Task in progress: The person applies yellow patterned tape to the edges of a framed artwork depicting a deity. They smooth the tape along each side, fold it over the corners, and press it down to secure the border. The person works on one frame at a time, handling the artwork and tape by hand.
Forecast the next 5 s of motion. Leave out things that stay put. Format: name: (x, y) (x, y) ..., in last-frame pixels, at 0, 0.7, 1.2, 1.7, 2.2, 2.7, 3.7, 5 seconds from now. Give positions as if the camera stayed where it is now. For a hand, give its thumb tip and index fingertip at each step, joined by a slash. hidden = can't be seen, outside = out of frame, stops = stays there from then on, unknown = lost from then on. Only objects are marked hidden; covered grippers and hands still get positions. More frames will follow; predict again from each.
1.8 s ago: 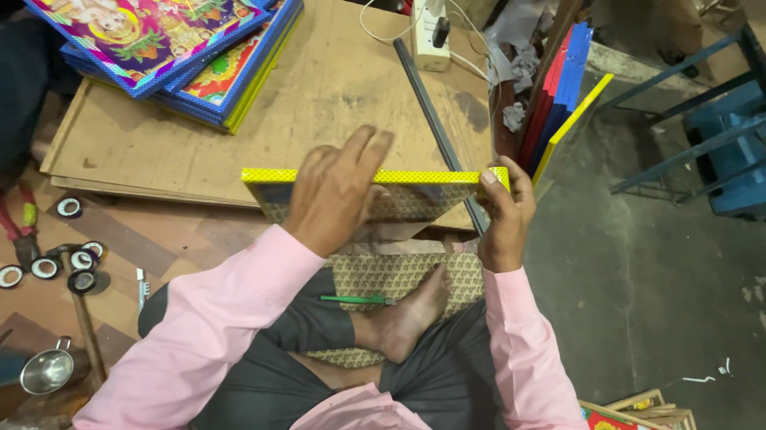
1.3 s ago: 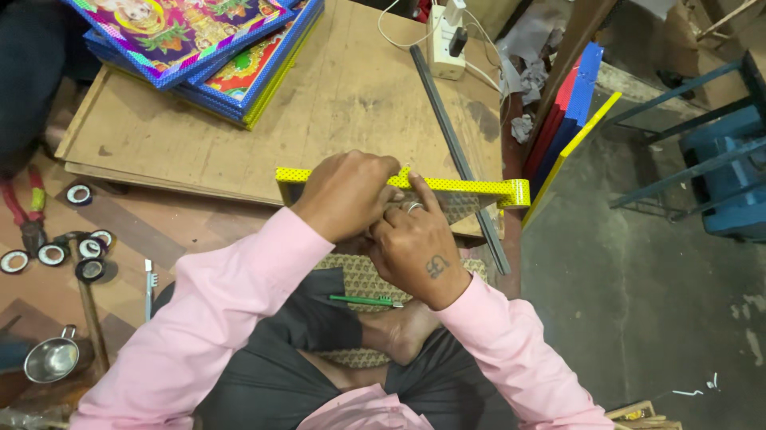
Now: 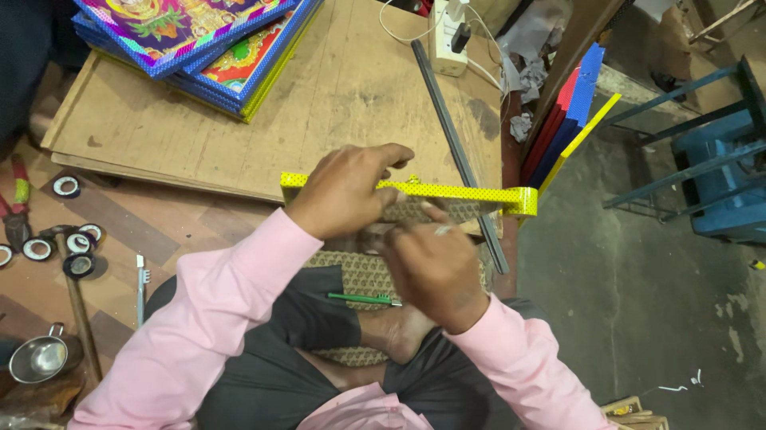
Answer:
yellow-edged framed deity picture: (397, 205) (393, 207) (395, 204) (392, 201) (388, 201) (401, 113) (354, 175) (345, 171)
roll of yellow patterned tape: (522, 201) (522, 204) (523, 201) (542, 211) (559, 221) (573, 229) (427, 264) (242, 249)
left hand: (397, 187)/(411, 156) (409, 176)/(397, 178) (401, 197)/(405, 171) (318, 189)/(320, 169) (304, 206)/(296, 187) (191, 121)/(107, 105) (324, 218)/(316, 190) (261, 259)/(239, 249)
right hand: (381, 241)/(390, 235) (415, 205)/(422, 188) (418, 202)/(416, 180) (478, 203)/(482, 181) (486, 204)/(484, 181) (591, 188)/(589, 182) (448, 226)/(434, 227) (435, 232)/(428, 231)

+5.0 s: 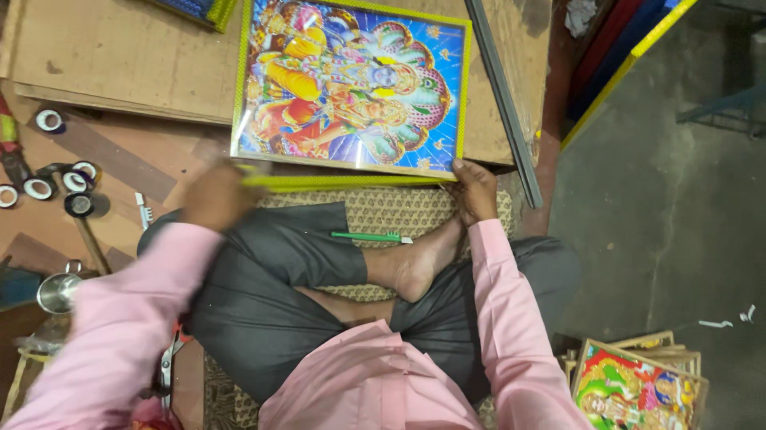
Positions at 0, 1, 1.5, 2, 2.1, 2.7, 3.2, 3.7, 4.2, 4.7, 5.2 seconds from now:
yellow-edged framed deity picture: (351, 88) (358, 92) (362, 93) (360, 96) (361, 96) (359, 98) (355, 98) (357, 97) (360, 92) (358, 94) (369, 103)
roll of yellow patterned tape: (243, 183) (219, 161) (216, 158) (214, 158) (215, 157) (215, 156) (216, 161) (221, 166) (228, 169) (229, 168) (230, 193)
left hand: (264, 193)/(241, 183) (239, 166)/(234, 153) (238, 160)/(234, 152) (239, 159)/(234, 153) (238, 159)/(234, 153) (238, 157)/(227, 153) (233, 157)/(228, 158) (239, 157)/(233, 158) (239, 156)/(241, 158) (241, 155)/(241, 146) (248, 177)/(252, 166)
right hand: (457, 159)/(449, 158) (466, 182)/(470, 175) (465, 179)/(470, 173) (463, 179)/(469, 173) (463, 179)/(469, 173) (463, 179)/(469, 173) (465, 178)/(470, 166) (397, 199)/(435, 158) (260, 184)/(244, 145) (418, 200)/(456, 161) (392, 169)/(385, 161)

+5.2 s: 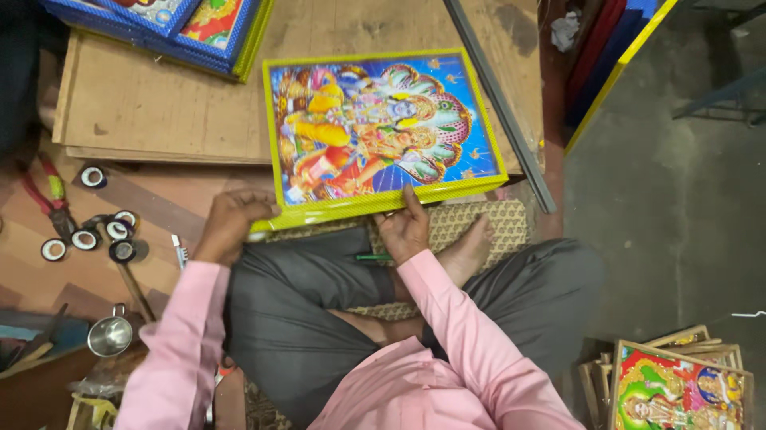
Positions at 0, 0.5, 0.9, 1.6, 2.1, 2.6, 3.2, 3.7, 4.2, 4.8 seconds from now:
yellow-edged framed deity picture: (381, 131) (416, 152) (397, 113) (395, 170) (395, 175) (393, 174) (397, 176) (397, 174) (386, 172) (390, 179)
roll of yellow patterned tape: (259, 227) (343, 284) (493, 273) (549, 148) (550, 152) (549, 151) (549, 151) (543, 148) (538, 152) (545, 157)
left hand: (274, 210)/(276, 200) (340, 263)/(342, 250) (337, 152)/(301, 121) (395, 209)/(385, 186) (389, 152)/(379, 155) (389, 151)/(374, 155) (392, 146)/(377, 152) (262, 171)/(264, 172) (272, 158)/(266, 165) (268, 170)/(264, 160)
right hand: (407, 190)/(399, 183) (445, 195)/(449, 175) (486, 174)/(484, 154) (417, 164)/(399, 147) (414, 163)/(422, 146) (414, 151)/(424, 149) (402, 184)/(389, 167) (395, 179)/(389, 162) (393, 177)/(387, 160) (396, 179)/(396, 165)

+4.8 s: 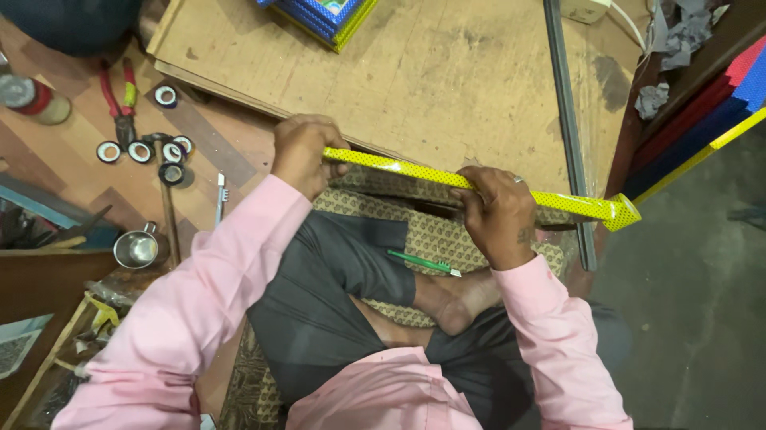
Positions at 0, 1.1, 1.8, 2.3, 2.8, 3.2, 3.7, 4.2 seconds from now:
yellow-edged framed deity picture: (452, 186) (446, 192) (435, 187) (442, 195) (448, 195) (443, 195) (442, 193) (453, 195)
roll of yellow patterned tape: (620, 213) hidden hidden hidden (583, 222) (585, 216) (603, 218) (601, 215)
left hand: (335, 141)/(336, 130) (493, 217)/(512, 175) (531, 194)/(511, 187) (549, 215)/(567, 201) (567, 223)/(585, 206) (576, 223)/(588, 207) (568, 215)/(566, 213) (334, 157)/(328, 143)
right hand: (459, 188)/(465, 174) (567, 205)/(574, 198) (566, 197)/(567, 205) (562, 196)/(561, 197) (598, 223)/(595, 191) (596, 213)/(603, 203) (584, 208)/(611, 199) (589, 205)/(633, 194)

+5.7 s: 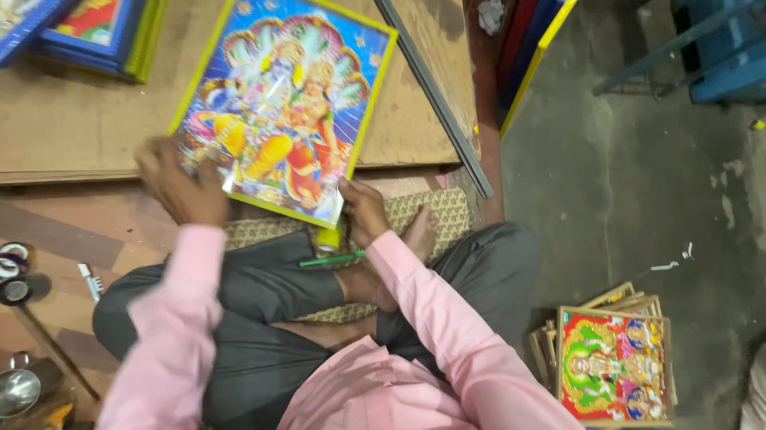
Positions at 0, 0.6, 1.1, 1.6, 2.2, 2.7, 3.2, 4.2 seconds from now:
yellow-edged framed deity picture: (285, 105) (267, 101) (281, 109) (281, 109) (281, 109) (281, 109) (281, 109) (287, 112)
roll of yellow patterned tape: (328, 238) (305, 225) (315, 241) (323, 239) (335, 236) (340, 236) (105, 160) (83, 149)
left hand: (214, 157)/(175, 138) (319, 226)/(290, 211) (325, 241)/(304, 217) (331, 237)/(315, 219) (342, 233)/(330, 215) (348, 239)/(335, 213) (121, 159)/(60, 127) (302, 187)/(299, 190)
right hand: (340, 178)/(329, 177) (323, 186)/(321, 189) (452, 61)/(461, 59) (457, 52)/(468, 53) (367, 226)/(349, 213) (355, 222)/(340, 212) (455, 87)/(458, 75) (345, 221)/(340, 201)

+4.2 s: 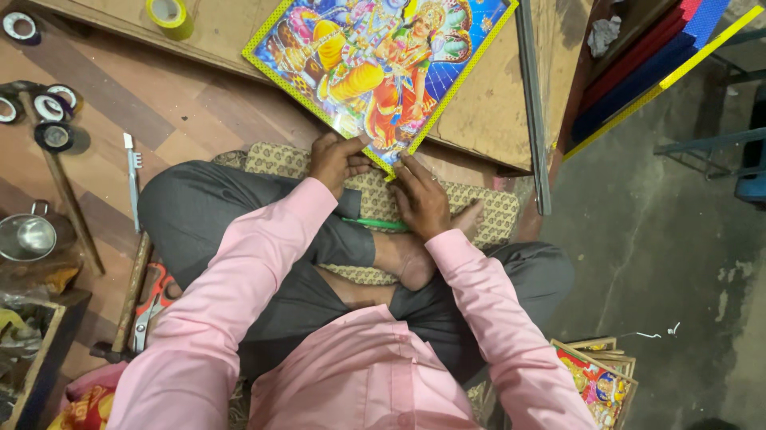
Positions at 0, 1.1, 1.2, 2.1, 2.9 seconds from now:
yellow-edged framed deity picture: (381, 57) (381, 33) (383, 38) outside (395, 96)
left hand: (364, 138)/(358, 140) (277, 62)/(244, 37) (284, 55)/(250, 36) (348, 114)/(336, 71) (284, 212)/(312, 168)
right hand: (395, 187)/(399, 166) (404, 147)/(396, 136) (408, 149)/(400, 136) (394, 113)/(397, 94) (580, 123)/(575, 116)

